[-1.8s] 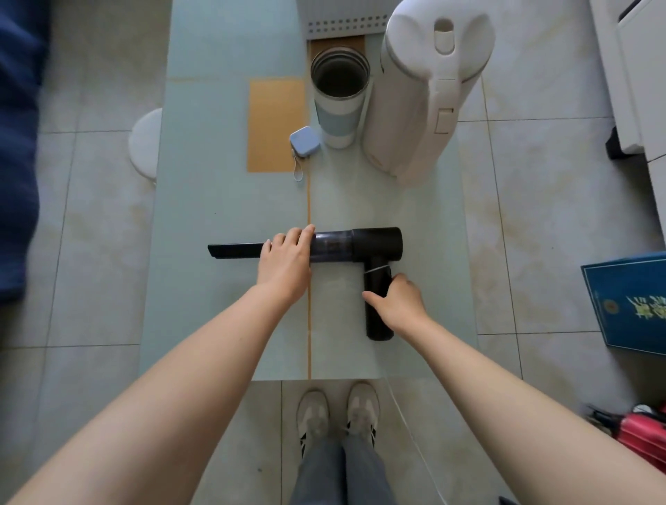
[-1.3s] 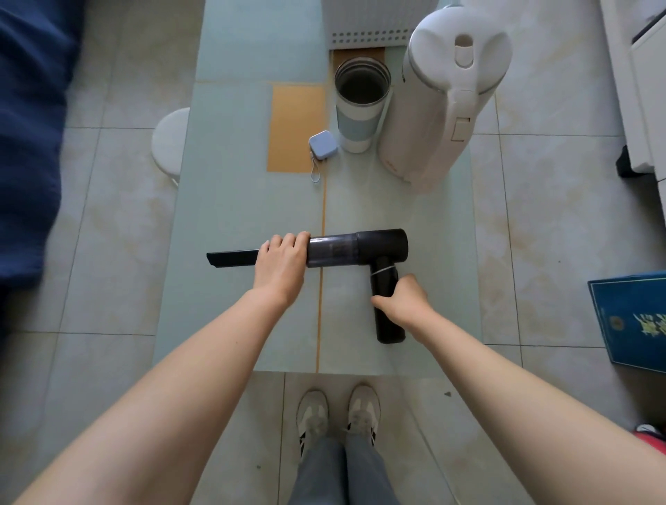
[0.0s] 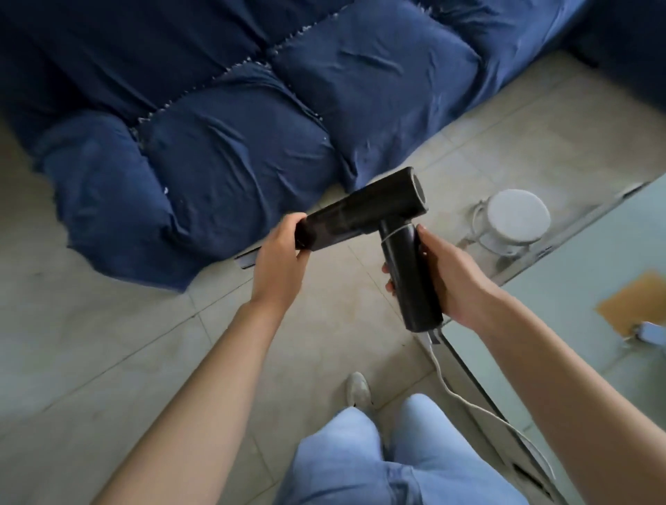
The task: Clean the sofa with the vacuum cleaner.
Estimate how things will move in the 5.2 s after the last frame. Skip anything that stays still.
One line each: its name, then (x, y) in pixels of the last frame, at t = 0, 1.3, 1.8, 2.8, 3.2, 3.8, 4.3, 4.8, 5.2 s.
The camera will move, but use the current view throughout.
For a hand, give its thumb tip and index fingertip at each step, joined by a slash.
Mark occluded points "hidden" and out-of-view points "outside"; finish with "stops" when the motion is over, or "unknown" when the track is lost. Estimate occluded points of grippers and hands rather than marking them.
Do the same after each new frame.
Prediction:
black handheld vacuum cleaner: (366, 211) (145, 75) (149, 90) (166, 123) (168, 117) (162, 107) (163, 104) (157, 101) (151, 96)
left hand: (307, 249)/(308, 220) (129, 125)/(118, 110) (136, 144)/(131, 139) (155, 186)/(139, 173) (152, 186)/(140, 174) (163, 178)/(155, 169) (166, 179)/(158, 170) (167, 187)/(159, 176) (166, 168)/(155, 155)
right hand: (419, 227)/(393, 254) (144, 74)/(152, 84) (142, 98)/(161, 105) (168, 133)/(177, 130) (170, 128)/(179, 126) (162, 116)/(169, 116) (163, 114)/(172, 116) (157, 112)/(165, 112) (151, 106)/(158, 106)

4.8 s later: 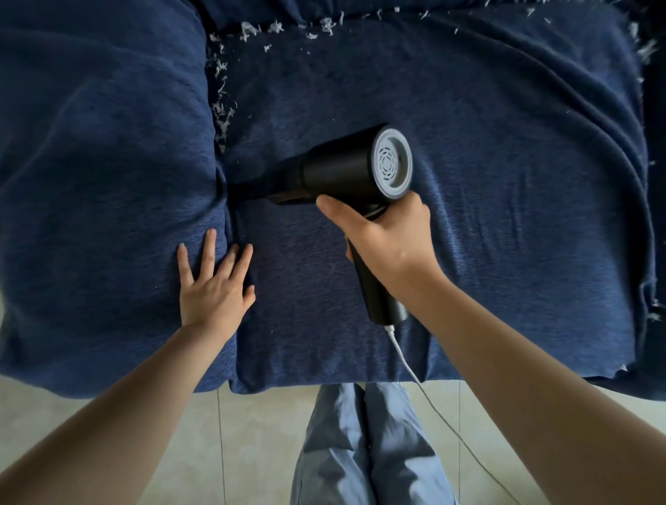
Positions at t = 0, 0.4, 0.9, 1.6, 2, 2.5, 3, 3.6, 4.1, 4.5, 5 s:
black handheld vacuum cleaner: (341, 170) (333, 135) (332, 113) (312, 82) (318, 64) (302, 25) (293, 31) (311, 17) (387, 18) (383, 34) outside
left hand: (248, 290)/(241, 247) (263, 252)/(252, 204) (293, 227)/(247, 185) (294, 228)/(247, 188) (291, 202)/(253, 161) (296, 173)/(247, 129) (297, 174)/(248, 129) (298, 174)/(248, 130) (298, 173)/(258, 123) (297, 172)/(259, 122) (287, 166)/(258, 124)
right hand: (322, 195)/(348, 224) (311, 158)/(335, 181) (311, 139)/(332, 169) (288, 102)/(305, 131) (292, 87)/(309, 114) (275, 50)/(293, 79) (271, 52)/(290, 77) (287, 35)/(303, 63) (359, 58)/(380, 91) (364, 70)/(389, 94) (383, 10)/(395, 50)

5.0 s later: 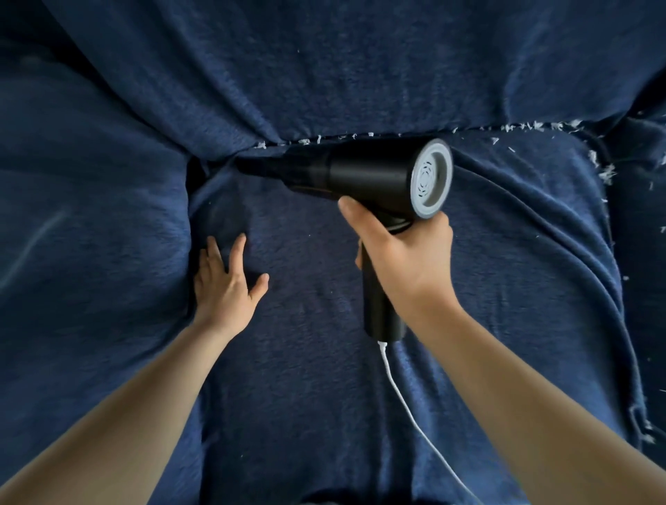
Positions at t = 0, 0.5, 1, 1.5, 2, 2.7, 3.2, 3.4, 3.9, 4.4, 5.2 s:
black handheld vacuum cleaner: (368, 174) (361, 145) (358, 154) (350, 164) (388, 168) (359, 160) (440, 189) (451, 179) (400, 152) (403, 159) (467, 170)
left hand: (264, 275)/(236, 235) (248, 179)/(217, 150) (259, 181)/(206, 140) (261, 185)/(204, 143) (261, 182)/(210, 143) (260, 185)/(228, 151) (266, 190)/(252, 157) (280, 195)/(256, 162) (291, 202)/(257, 165) stops
right hand: (344, 198)/(359, 222) (338, 165)/(352, 193) (334, 177)/(351, 203) (324, 191)/(348, 216) (360, 186)/(373, 215) (331, 169)/(332, 197) (402, 204)/(410, 244) (412, 195)/(418, 238) (371, 152)/(368, 186) (376, 163)/(373, 195) (430, 171)/(424, 208)

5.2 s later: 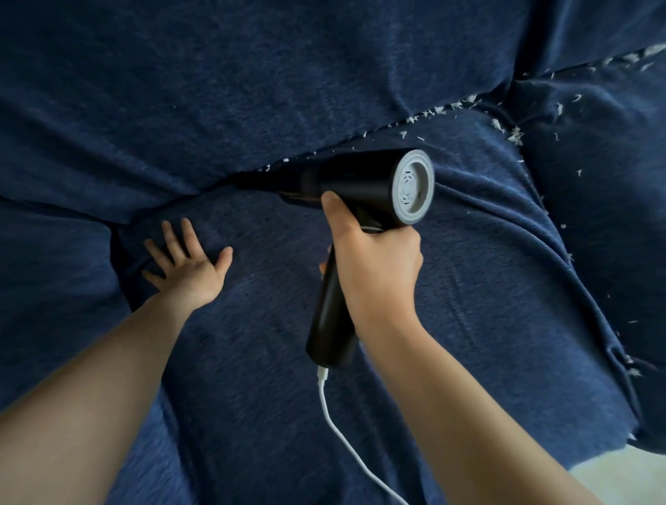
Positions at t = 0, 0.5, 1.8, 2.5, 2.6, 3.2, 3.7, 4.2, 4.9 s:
black handheld vacuum cleaner: (358, 182) (381, 178) (460, 160) (484, 154) (496, 152) (441, 137) (442, 144) (550, 132) (616, 106)
left hand: (231, 248)/(186, 222) (230, 248)/(185, 222) (292, 215)/(258, 180) (292, 216)/(258, 181) (292, 215)/(257, 180) (308, 222)/(266, 185) (309, 222)/(266, 186) (330, 222)/(290, 190) (362, 233)/(313, 197)
right hand: (324, 193)/(330, 229) (349, 187)/(356, 229) (424, 172)/(429, 213) (445, 161)/(446, 202) (459, 159)/(459, 200) (409, 136)/(410, 164) (406, 149)/(405, 178) (504, 150)/(515, 189) (572, 144)/(595, 189)

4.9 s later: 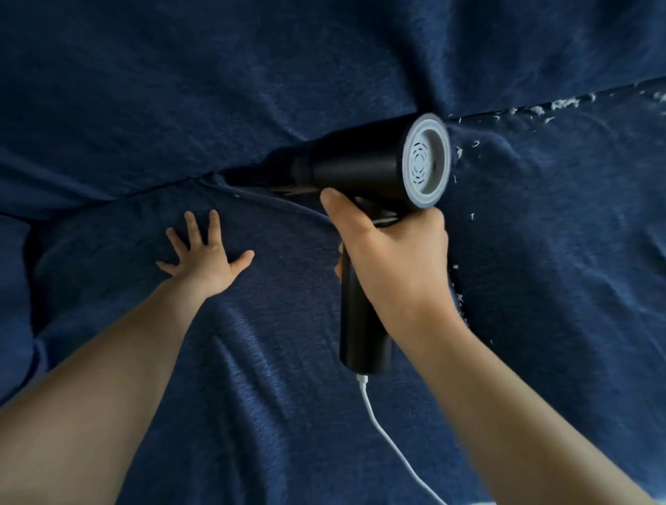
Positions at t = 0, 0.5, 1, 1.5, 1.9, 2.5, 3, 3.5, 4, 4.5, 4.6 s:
black handheld vacuum cleaner: (360, 162) (361, 148) (366, 139) (373, 131) (347, 178) (370, 191) (369, 190) (400, 180) (418, 172) (441, 164) (437, 161)
left hand: (255, 252)/(214, 213) (253, 250)/(209, 214) (276, 213)/(246, 179) (276, 218)/(244, 184) (275, 216)/(243, 180) (287, 209)/(265, 175) (287, 205)/(266, 181) (313, 189)/(283, 157) (329, 207)/(300, 161) stops
right hand: (330, 193)/(346, 237) (332, 175)/(350, 213) (342, 162)/(358, 187) (350, 157)/(368, 189) (384, 212)/(390, 179) (404, 213)/(415, 191) (406, 213)/(413, 187) (433, 193)/(437, 185) (450, 189)/(453, 176) (471, 190)/(479, 174) (466, 188)/(477, 166)

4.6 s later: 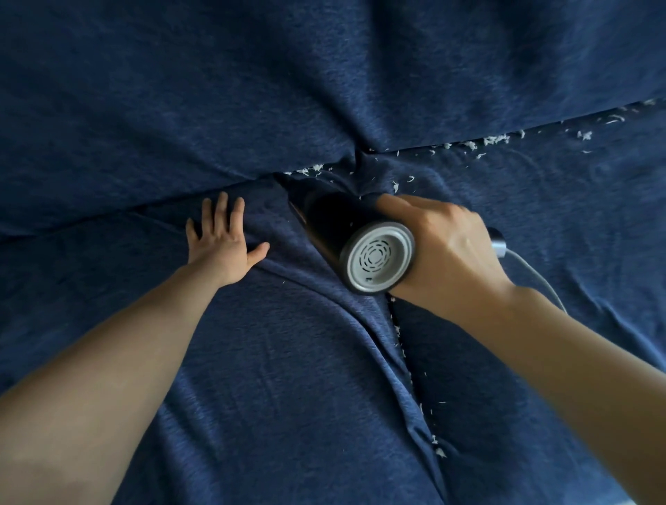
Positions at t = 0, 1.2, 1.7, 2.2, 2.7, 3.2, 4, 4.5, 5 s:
black handheld vacuum cleaner: (339, 225) (356, 221) (385, 225) (382, 221) (365, 221) (407, 211) (506, 170) (509, 178) (459, 158)
left hand: (266, 241)/(236, 196) (267, 242)/(237, 196) (265, 242)/(236, 196) (266, 242)/(236, 197) (266, 243)/(236, 198) (266, 243)/(236, 198) (287, 251)/(260, 215) (309, 270)/(268, 234) (309, 277)/(270, 236)
right hand: (366, 254)/(380, 229) (376, 247)/(387, 222) (409, 248)/(422, 233) (408, 243)/(424, 232) (394, 238)/(402, 226) (420, 243)/(434, 226) (486, 214)/(507, 225) (497, 220)/(519, 235) (453, 195)/(470, 200)

